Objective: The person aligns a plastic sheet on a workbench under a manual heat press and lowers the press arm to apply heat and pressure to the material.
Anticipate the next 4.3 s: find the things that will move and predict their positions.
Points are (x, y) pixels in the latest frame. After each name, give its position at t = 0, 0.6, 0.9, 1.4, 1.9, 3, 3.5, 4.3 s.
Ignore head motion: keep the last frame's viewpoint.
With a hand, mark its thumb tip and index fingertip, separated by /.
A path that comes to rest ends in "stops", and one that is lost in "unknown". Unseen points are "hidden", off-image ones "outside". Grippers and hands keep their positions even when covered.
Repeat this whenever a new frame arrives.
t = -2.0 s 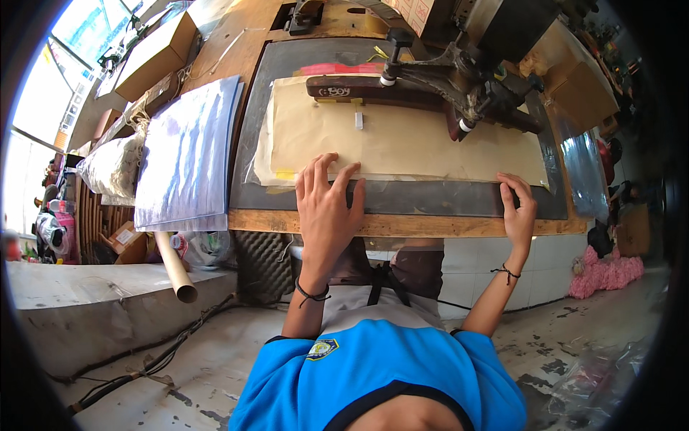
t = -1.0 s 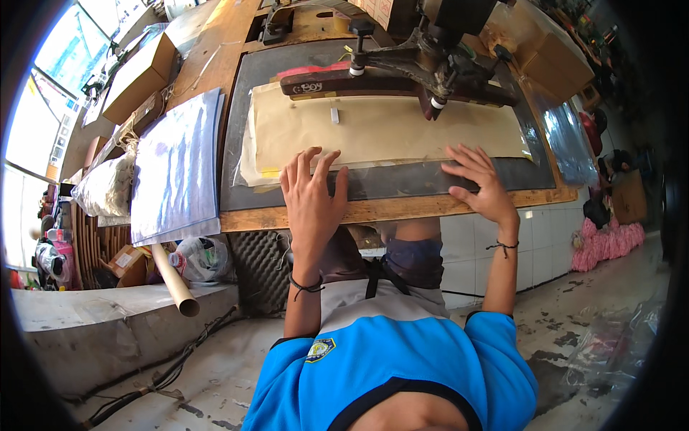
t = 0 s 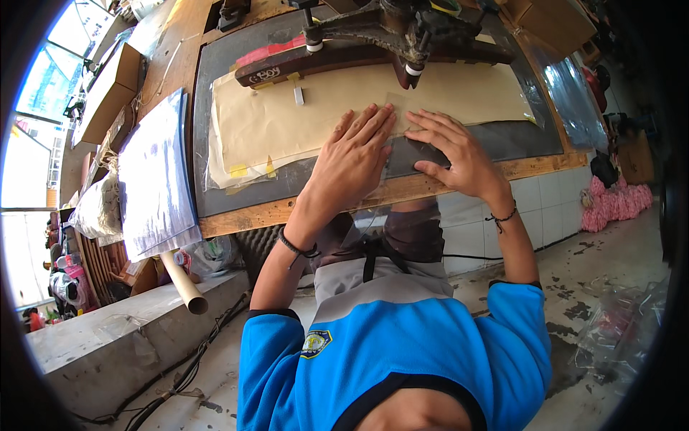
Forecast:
clear plastic sheet: (394, 162) (394, 174) (395, 176) (397, 184) (424, 246) (572, 100) (579, 103) (579, 103)
left hand: (387, 147)/(391, 114) (388, 154)/(388, 116) (387, 163)/(384, 125) (371, 238)/(362, 234) (394, 244)/(397, 235) (187, 177)/(178, 165) (183, 97)/(176, 92) (175, 94)/(168, 91)
right hand: (416, 169)/(410, 135) (405, 178)/(400, 132) (410, 171)/(406, 128) (420, 182)/(428, 145) (456, 254)/(457, 237) (588, 113)/(598, 114) (510, 134)/(509, 129) (514, 133)/(514, 128)

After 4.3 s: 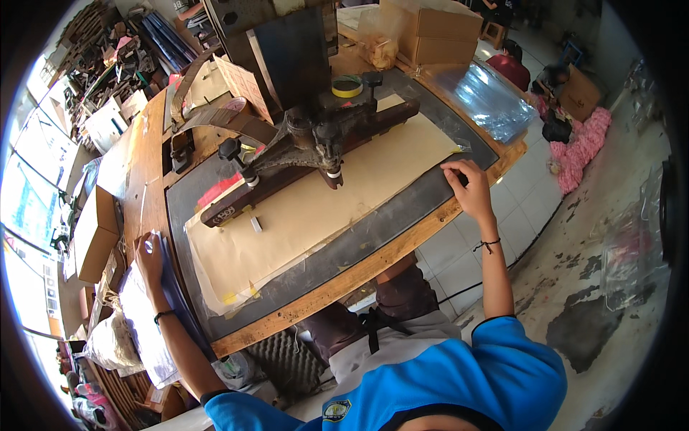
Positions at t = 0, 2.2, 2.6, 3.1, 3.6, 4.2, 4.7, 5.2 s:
clear plastic sheet: (149, 307) (310, 294) (358, 268) (362, 257) (354, 241) (348, 234) stops
left hand: (155, 235)/(148, 232) (305, 270)/(311, 248) (340, 274)/(322, 241) (338, 269)/(320, 234) (336, 247)/(316, 208) (327, 229)/(293, 197) (312, 229)/(287, 209) (323, 231)/(272, 203)
right hand: (446, 171)/(445, 167) (310, 326)/(290, 281) (410, 208)/(411, 184) (389, 198)/(378, 170) (381, 197)/(370, 167) (395, 201)/(373, 179) (403, 184)/(390, 175) (393, 181)/(396, 163)

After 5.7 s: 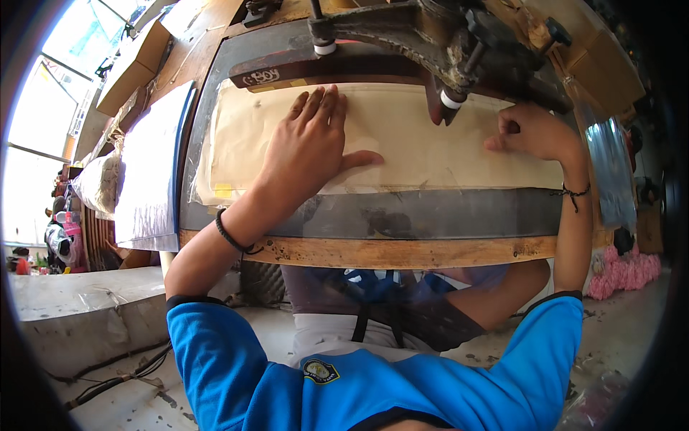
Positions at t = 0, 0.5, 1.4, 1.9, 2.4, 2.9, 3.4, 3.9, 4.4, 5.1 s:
clear plastic sheet: (409, 189) (411, 185) (404, 187) (406, 190) (405, 189) (400, 188) (398, 188) (401, 185) (399, 184) (388, 187)
left hand: (372, 156)/(338, 92) (369, 151)/(330, 88) (362, 153)/(331, 91) (360, 158)/(338, 109) (365, 161)/(347, 112) (364, 147)/(348, 97) (366, 141)/(343, 92) (364, 133)/(342, 85) (357, 130)/(335, 84) (359, 138)/(331, 88)
right hand: (488, 148)/(514, 138) (480, 137)/(515, 135) (493, 139)/(514, 138) (491, 165)/(515, 160) (502, 170)/(507, 145) (477, 176)/(475, 111) (453, 167)/(460, 107) (449, 149)/(462, 104) (454, 144)/(464, 97) (457, 149)/(467, 102)

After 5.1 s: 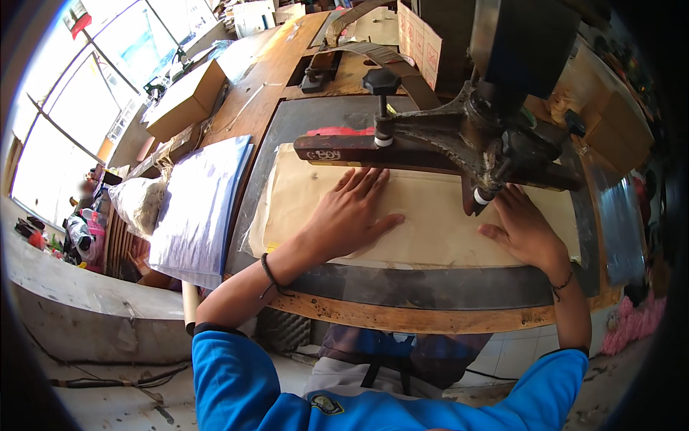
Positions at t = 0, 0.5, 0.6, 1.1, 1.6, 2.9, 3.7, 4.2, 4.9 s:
clear plastic sheet: (420, 262) (420, 260) (421, 262) (425, 260) (434, 263) (430, 258) (420, 260) (395, 259) (385, 265)
left hand: (401, 218)/(381, 169) (399, 216)/(410, 179) (404, 218)/(415, 179) (408, 223)/(424, 178) (430, 224)/(436, 177) (382, 208)/(361, 166) (372, 224)/(357, 158) (349, 238)/(308, 162) (364, 242)/(314, 164)
right hand: (481, 231)/(494, 188) (473, 230)/(479, 199) (471, 228)/(475, 200) (464, 221)/(470, 200) (454, 225)/(466, 204) (495, 224)/(509, 181) (496, 232)/(511, 185) (475, 276)/(475, 220) (479, 280)/(469, 220)

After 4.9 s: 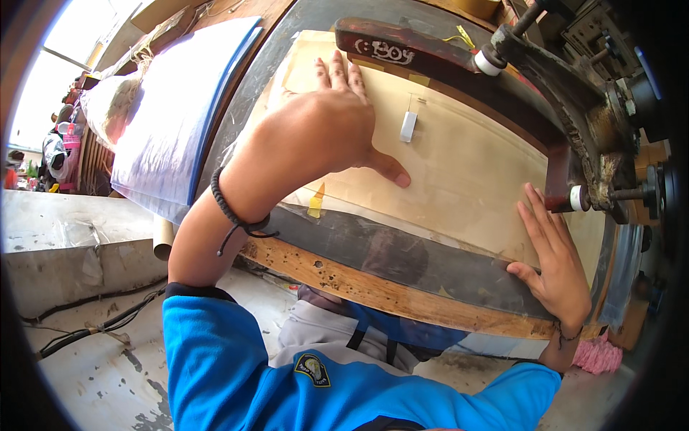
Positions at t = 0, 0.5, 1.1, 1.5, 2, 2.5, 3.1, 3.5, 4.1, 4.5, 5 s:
clear plastic sheet: (409, 221) (410, 225) (412, 223) (412, 223) (421, 218) (449, 223) stops
left hand: (393, 188)/(345, 67) (398, 190)/(344, 68) (391, 183)/(341, 67) (393, 180)/(339, 65) (394, 158)/(326, 85) (460, 178)/(415, 142) (464, 225)/(520, 201) (467, 222)/(525, 198) (468, 223)/(527, 196) (469, 239)/(524, 217) (460, 250)/(523, 203)
right hand: (508, 272)/(522, 202) (512, 269)/(521, 201) (521, 265)/(526, 203) (527, 259)/(533, 199) (531, 245)/(539, 207) (527, 212)/(530, 205) (529, 210)/(527, 214) (534, 210)/(528, 218) (535, 212)/(529, 219) (533, 236)/(532, 235) (545, 225)/(546, 209)

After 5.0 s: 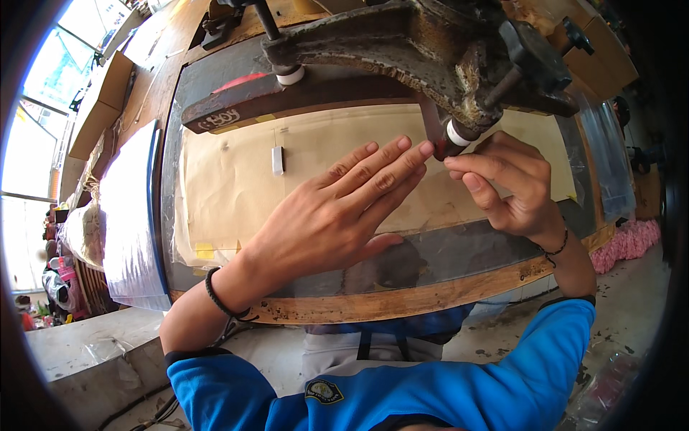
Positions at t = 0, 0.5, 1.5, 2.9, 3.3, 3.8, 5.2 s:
left hand: (389, 240)/(422, 166) (389, 239)/(413, 165) (378, 213)/(403, 156) (372, 222)/(412, 201) (363, 212)/(394, 197) (363, 213)/(399, 197) (370, 202)/(378, 163)
right hand: (462, 173)/(450, 159) (467, 176)/(456, 166) (451, 170)/(448, 124) (447, 217)/(430, 185) (435, 218)/(418, 182) (439, 223)/(418, 186) (447, 187)/(448, 160)

